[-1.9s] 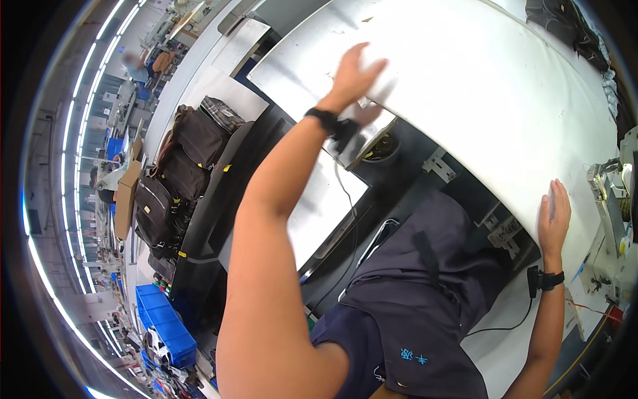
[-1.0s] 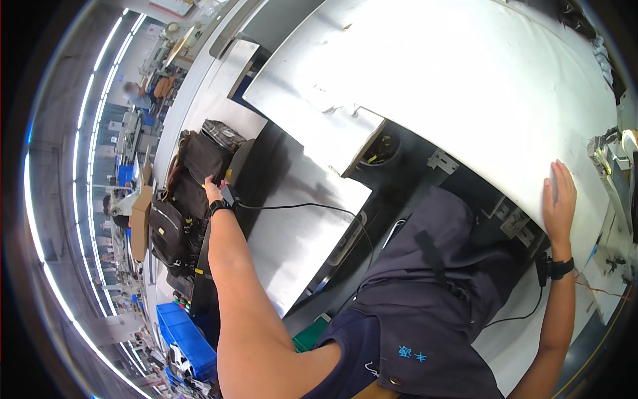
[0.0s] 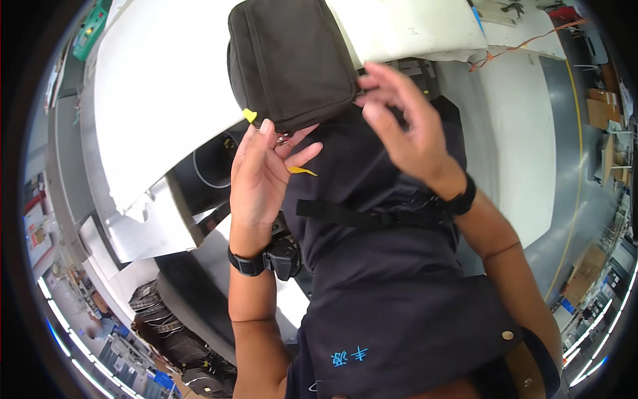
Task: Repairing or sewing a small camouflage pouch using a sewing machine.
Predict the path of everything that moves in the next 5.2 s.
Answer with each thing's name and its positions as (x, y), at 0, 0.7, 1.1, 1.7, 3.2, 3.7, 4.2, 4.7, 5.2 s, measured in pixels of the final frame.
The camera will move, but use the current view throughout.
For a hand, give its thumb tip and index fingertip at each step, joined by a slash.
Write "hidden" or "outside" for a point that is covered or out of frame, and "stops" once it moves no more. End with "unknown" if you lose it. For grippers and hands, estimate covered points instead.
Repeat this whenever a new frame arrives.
dark zip pouch with plaid lining: (291, 62) (296, 52) (292, 61) (292, 61) (292, 61) (292, 61) (292, 61) (298, 60) (305, 63)
blue thread snips: (477, 17) (473, 8) (469, 3) (449, 118) (351, 168) (454, 97) (475, 13) stops
yellow tag on red string: (300, 171) (318, 147) (321, 147) (304, 150) hidden hidden hidden hidden hidden
small yellow sticker: (249, 116) (260, 116) (258, 124) (258, 124) (258, 124) (258, 124) (258, 124) (269, 120) hidden
left hand: (254, 124)/(283, 107) (301, 133)/(319, 123) (294, 151)/(312, 149) (304, 159)/(307, 151) (214, 166)/(218, 162) (232, 162)/(245, 157) (276, 134)/(265, 121) (289, 111)/(261, 100) (292, 124)/(297, 112)
right hand: (366, 113)/(371, 71) (472, 18)/(476, 9) (475, 12)/(471, 13) (453, 95)/(439, 97) (356, 164)/(371, 180) (441, 99)/(442, 98) (484, 27)/(480, 18) (356, 95)/(361, 54) (361, 61)/(360, 34)

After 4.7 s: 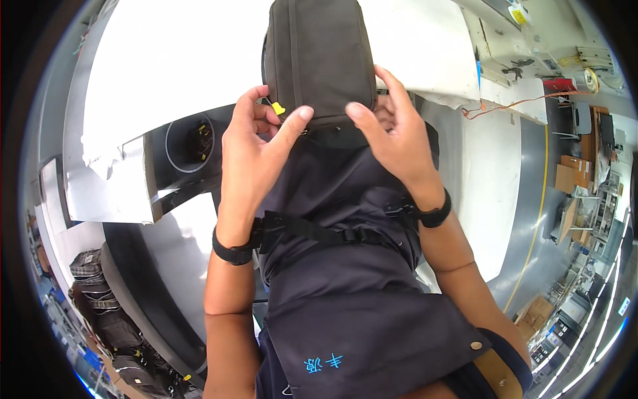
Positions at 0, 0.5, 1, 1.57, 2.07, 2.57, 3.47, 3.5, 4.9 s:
left hand: (295, 107)/(268, 89) (297, 119)/(302, 110) (304, 127)/(315, 119) (313, 115)/(323, 106) (310, 115)/(327, 103) (313, 121)/(320, 117) (220, 140)/(227, 135) (219, 139)/(225, 134) (226, 148)/(228, 143)
right hand: (360, 110)/(374, 76) (378, 81)/(381, 57) (376, 78)/(373, 63) (385, 72)/(376, 61) (383, 74)/(370, 64) (379, 75)/(369, 67) (377, 86)/(365, 76) (379, 88)/(362, 78) unknown

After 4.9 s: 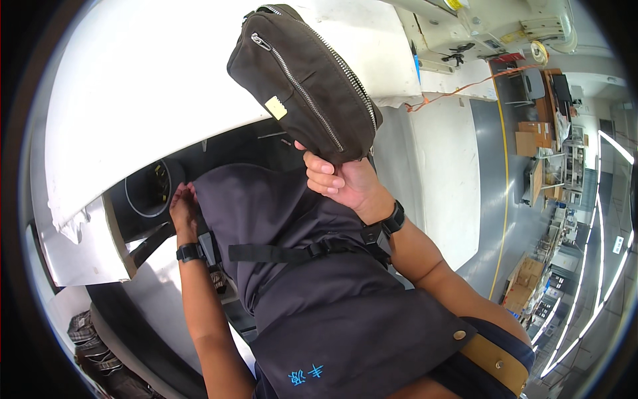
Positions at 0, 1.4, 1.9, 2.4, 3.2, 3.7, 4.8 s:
dark zip pouch with plaid lining: hidden (305, 85) (305, 86) (305, 86) (310, 88) (304, 87) (281, 107)
left hand: (182, 187)/(184, 181) (183, 185)/(187, 180) (186, 186)/(188, 182) (179, 187)/(182, 184) (146, 184)/(152, 180) (144, 179)/(137, 178) (222, 166)/(219, 152)

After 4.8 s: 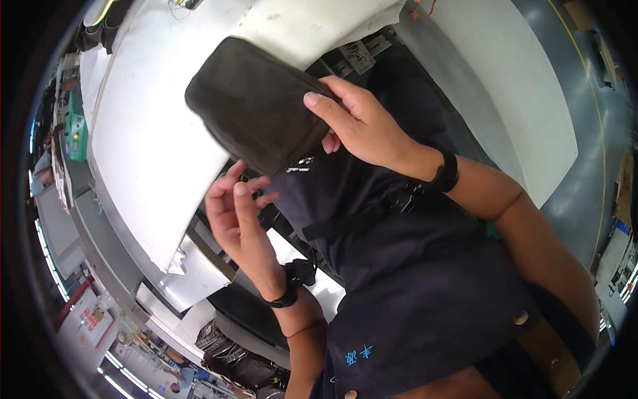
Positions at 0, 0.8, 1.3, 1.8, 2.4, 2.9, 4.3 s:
dark zip pouch with plaid lining: (259, 105) (323, 229) (339, 232) (363, 217) (359, 228) (360, 231) (274, 175)
left hand: (236, 183)/(234, 170) (218, 210)/(251, 215) (292, 221)/(303, 223) (336, 275)/(329, 207) (330, 252)/(325, 223) (310, 229)/(328, 213) (265, 165)/(253, 170)
right hand: (307, 99)/(301, 104) (351, 355)/(320, 361) (332, 217)/(299, 185) (356, 187)/(362, 184) (325, 216)/(334, 207) (321, 211)/(331, 205) (304, 191)/(299, 172)

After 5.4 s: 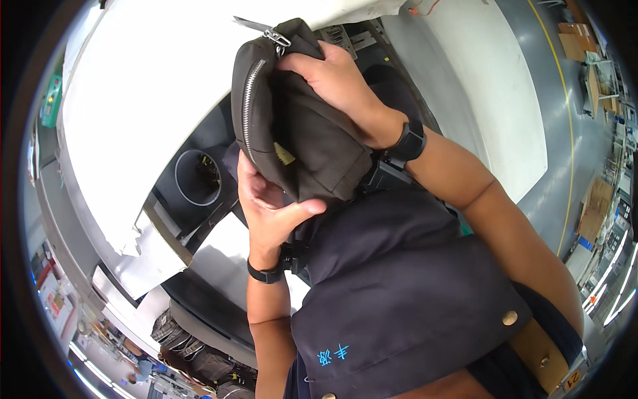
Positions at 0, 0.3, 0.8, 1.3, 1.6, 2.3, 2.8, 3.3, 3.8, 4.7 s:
dark zip pouch with plaid lining: (294, 125) (241, 99) (236, 75) (200, 104) (194, 135) (231, 145) (258, 88) (259, 83) (267, 100) (276, 105)
left hand: (324, 207)/(268, 135) (224, 130)/(211, 120) (224, 139)/(227, 97) (230, 112)/(213, 95) (230, 134)/(222, 118) (284, 170)/(271, 142) (276, 158)/(296, 157) (228, 114)/(197, 97) (198, 112)/(212, 96) (193, 117)/(217, 93)
right hand: (279, 63)/(274, 63) (261, 69)/(272, 41) (268, 49)/(279, 26) (250, 99)/(257, 65) (238, 190)/(225, 176) (251, 119)/(256, 96) (291, 29)/(308, 31) (285, 96)/(302, 81) (321, 59)/(331, 52) (320, 54)/(327, 50)

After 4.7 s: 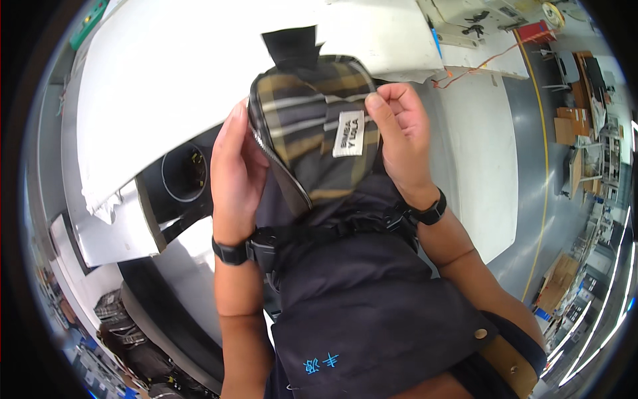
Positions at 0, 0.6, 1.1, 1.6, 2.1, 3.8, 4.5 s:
dark zip pouch with plaid lining: (314, 130) (310, 99) (305, 112) (304, 104) (258, 94) (306, 191) (303, 188)
left hand: (236, 109)/(264, 97) (279, 132)/(273, 129) (240, 162)/(260, 127) (260, 177)/(263, 130) (205, 134)/(233, 96) (282, 154)/(283, 144) (263, 158)/(263, 150)
right hand: (365, 101)/(370, 99) (324, 154)/(341, 143) (365, 68)/(360, 70) (360, 55)/(355, 58) (296, 110)/(305, 57) (322, 153)/(317, 146) (294, 149)/(291, 146)

